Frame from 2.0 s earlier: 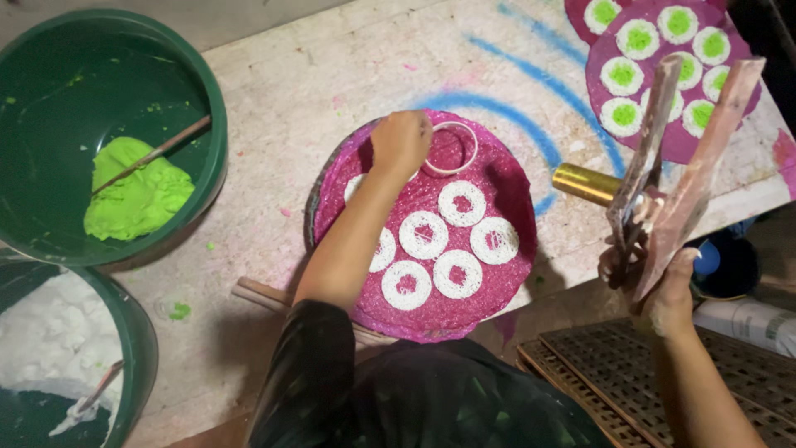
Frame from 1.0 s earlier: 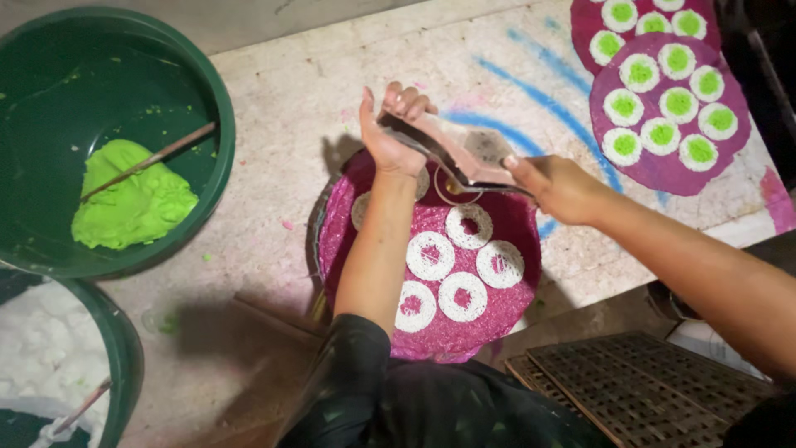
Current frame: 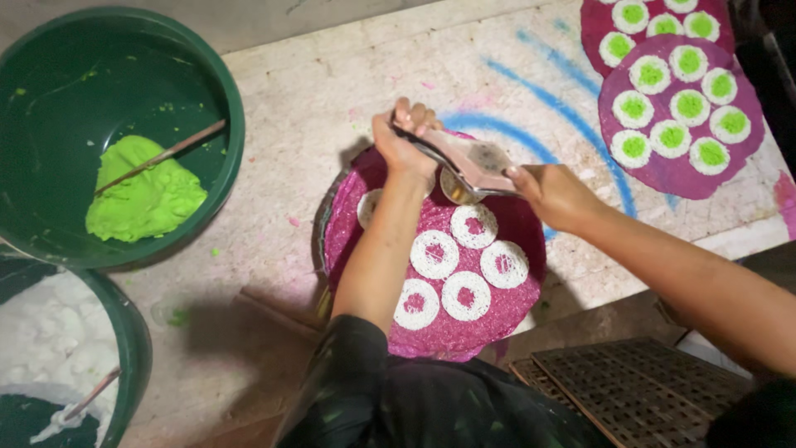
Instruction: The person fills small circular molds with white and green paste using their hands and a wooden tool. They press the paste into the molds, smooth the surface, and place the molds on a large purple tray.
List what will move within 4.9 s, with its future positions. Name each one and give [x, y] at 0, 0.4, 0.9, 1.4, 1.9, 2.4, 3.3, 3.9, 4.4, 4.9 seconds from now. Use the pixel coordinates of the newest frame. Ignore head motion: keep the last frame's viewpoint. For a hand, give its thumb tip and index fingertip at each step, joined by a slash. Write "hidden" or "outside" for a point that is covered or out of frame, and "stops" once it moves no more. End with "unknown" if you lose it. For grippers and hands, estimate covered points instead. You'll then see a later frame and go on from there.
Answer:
dark wooden press with brass nozzle: [468, 164] [623, 130] [697, 220] [377, 126] [279, 118] [257, 155] stops
light wooden press with brass nozzle: [292, 314] [292, 314] [292, 314] [292, 314] [292, 314] [299, 316] outside outside outside outside
thin white ring mold: [463, 182] [477, 167] [458, 143] [237, 348] [233, 332] [241, 331] [253, 328] stops
left hand: [393, 108]/[400, 120] [494, 163]/[465, 125] [471, 166]/[423, 106] [269, 351]/[190, 330] [265, 341]/[209, 312] [272, 278]/[278, 274] outside outside outside/[9, 319] outside
right hand: [508, 168]/[513, 187] [664, 165]/[642, 202] [705, 272]/[635, 256] [397, 192]/[412, 174] [285, 153]/[306, 133] [324, 353]/[317, 315] outside outside outside outside

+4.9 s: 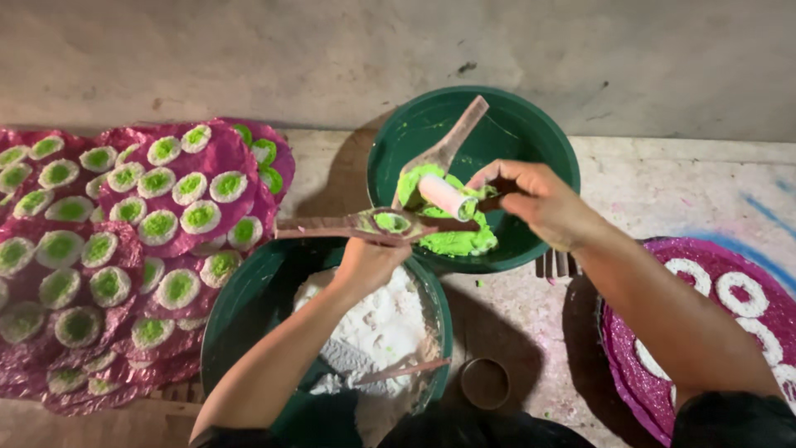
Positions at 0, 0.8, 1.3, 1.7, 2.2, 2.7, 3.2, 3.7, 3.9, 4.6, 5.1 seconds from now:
light wooden press with brass nozzle: [400, 212] [382, 161] [384, 162] [390, 154] [428, 193] [396, 177] [424, 186] [425, 189] [426, 188] [441, 195] [414, 176]
wooden stick with green paste: [458, 224] [461, 201] [472, 192] [484, 224] [536, 171] [547, 165] [518, 169] [550, 160] [525, 177] [522, 188] [486, 188]
left hand: [408, 246]/[424, 227] [408, 163]/[391, 149] [410, 169]/[391, 150] [415, 162]/[397, 144] [447, 206]/[437, 173] [420, 191]/[407, 170] [451, 203]/[439, 184] [436, 205]/[423, 165] [443, 208]/[432, 167] [454, 208]/[466, 188] [428, 190]/[413, 150]
right hand: [502, 206]/[474, 191] [480, 201]/[483, 188] [456, 197]/[462, 201] [468, 235]/[467, 233] [513, 183]/[511, 184] [528, 177]/[528, 178] [494, 182]/[497, 181] [525, 174]/[531, 184] [499, 195]/[499, 198] [494, 205]/[485, 193] [487, 195]/[481, 182]

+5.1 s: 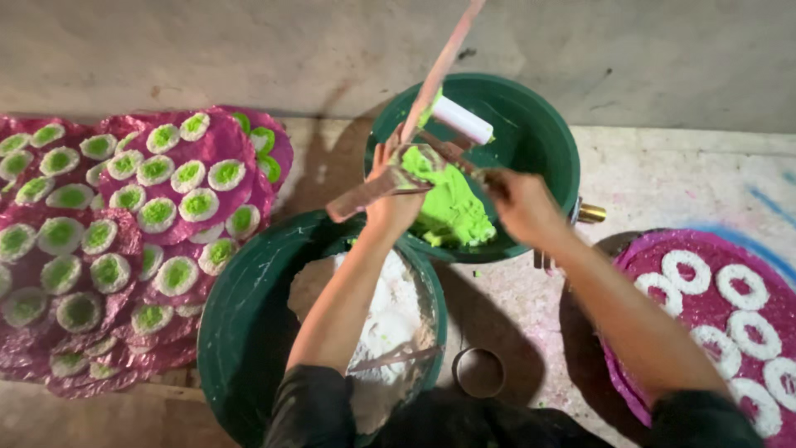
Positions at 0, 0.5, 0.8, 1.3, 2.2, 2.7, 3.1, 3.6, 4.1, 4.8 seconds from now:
light wooden press with brass nozzle: [410, 164] [307, 147] [246, 254] [248, 260] [229, 263] [248, 263] [341, 277] [574, 388] outside [794, 372]
wooden stick with green paste: [485, 178] [487, 201] [507, 223] stops
left hand: [426, 179]/[410, 137] [335, 167]/[329, 161] [282, 266]/[250, 242] [273, 252]/[243, 240] [252, 260]/[217, 248] [272, 253]/[238, 242] [368, 286]/[344, 254] [543, 418]/[558, 396] outside [762, 321]/outside
right hand: [486, 185]/[480, 171] [490, 216]/[485, 195] [390, 246]/[372, 241] [349, 235]/[336, 227] [327, 297]/[315, 283] [327, 278]/[322, 273] [353, 302]/[339, 298] [679, 369]/[641, 317] outside outside/[776, 418]

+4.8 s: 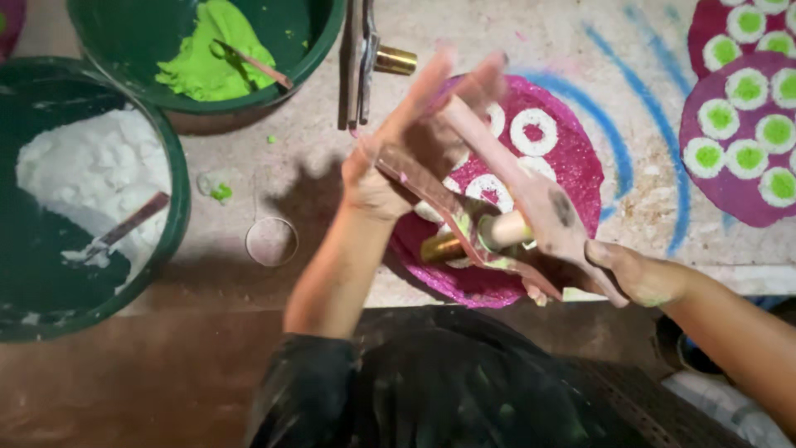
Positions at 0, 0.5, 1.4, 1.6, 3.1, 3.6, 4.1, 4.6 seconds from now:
light wooden press with brass nozzle: [510, 224] [498, 183] [516, 213] [530, 233] [547, 176] [508, 134] [485, 118] [530, 107]
left hand: [398, 169]/[500, 81] [406, 101]/[424, 100] [423, 124]/[447, 125] [444, 138]/[468, 145] [484, 80]/[502, 102] [423, 43]/[442, 62] [393, 12]/[427, 31] [445, 15]/[464, 39]
right hand: [604, 245]/[537, 265] [567, 204]/[549, 248] [573, 238]/[550, 268] [593, 261]/[569, 299] [589, 202]/[583, 244] [549, 160]/[545, 205] [531, 132]/[538, 185] [575, 118]/[570, 175]

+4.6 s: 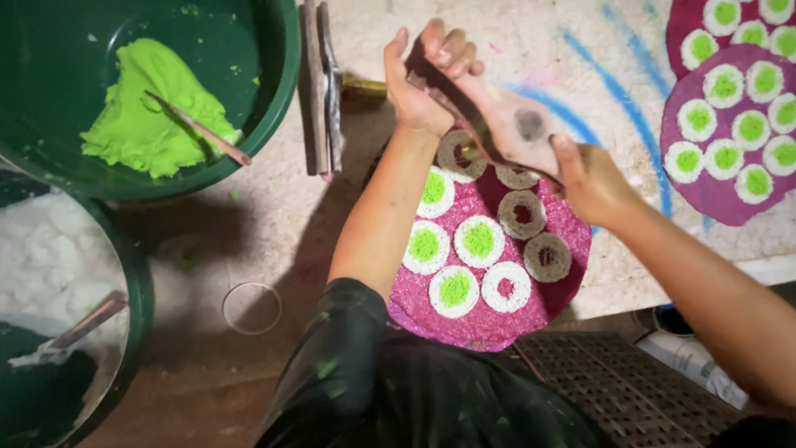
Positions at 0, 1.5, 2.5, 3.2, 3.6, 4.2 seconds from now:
light wooden press with brass nozzle: [507, 127] [558, 122] [561, 176] [591, 218] [586, 228] [558, 254]
left hand: [400, 30]/[426, 57] [482, 14]/[503, 49] [487, 75]/[508, 105] [526, 123]/[537, 149] [522, 124]/[538, 153] [479, 157]/[492, 183]
right hand: [557, 132]/[552, 188] [592, 143]/[588, 156] [593, 194]/[596, 195] [623, 252]/[618, 255] [614, 253]/[606, 260] [588, 276]/[582, 270]

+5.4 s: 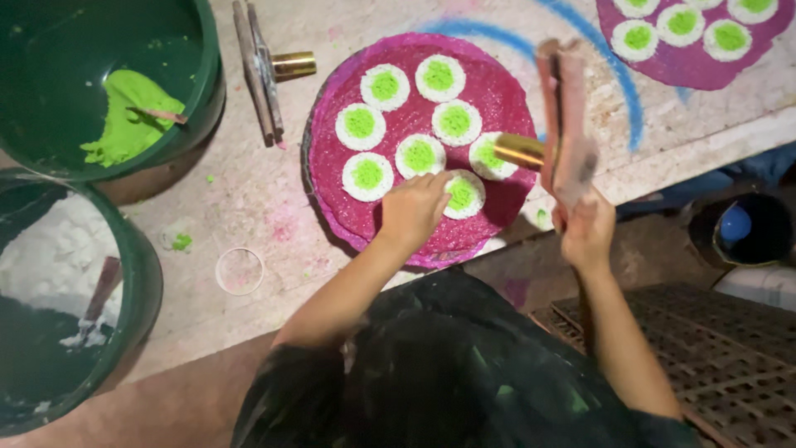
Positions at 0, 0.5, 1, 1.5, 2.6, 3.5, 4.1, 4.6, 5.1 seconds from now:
light wooden press with brass nozzle: [560, 139] [628, 165] [609, 153] [269, 264] stops
round magenta sheet with paste rounds: [423, 149] [423, 149] [423, 149] [423, 149] [434, 174] [528, 150] [759, 82] [730, 80] [730, 80]
left hand: [447, 195]/[452, 174] [459, 216]/[471, 188] [449, 203]/[450, 165] [293, 275]/[289, 272] [342, 217]/[327, 191] [427, 140]/[424, 113] [663, 47]/[673, 24] [455, 130]/[452, 107] [330, 234]/[307, 206]
right hand: [594, 202]/[563, 210] [652, 217]/[609, 219] [622, 223]/[586, 223] [429, 216]/[428, 194] [536, 111]/[542, 105] [658, 94]/[659, 91] outside [679, 143]/[676, 137] [498, 196]/[500, 174]

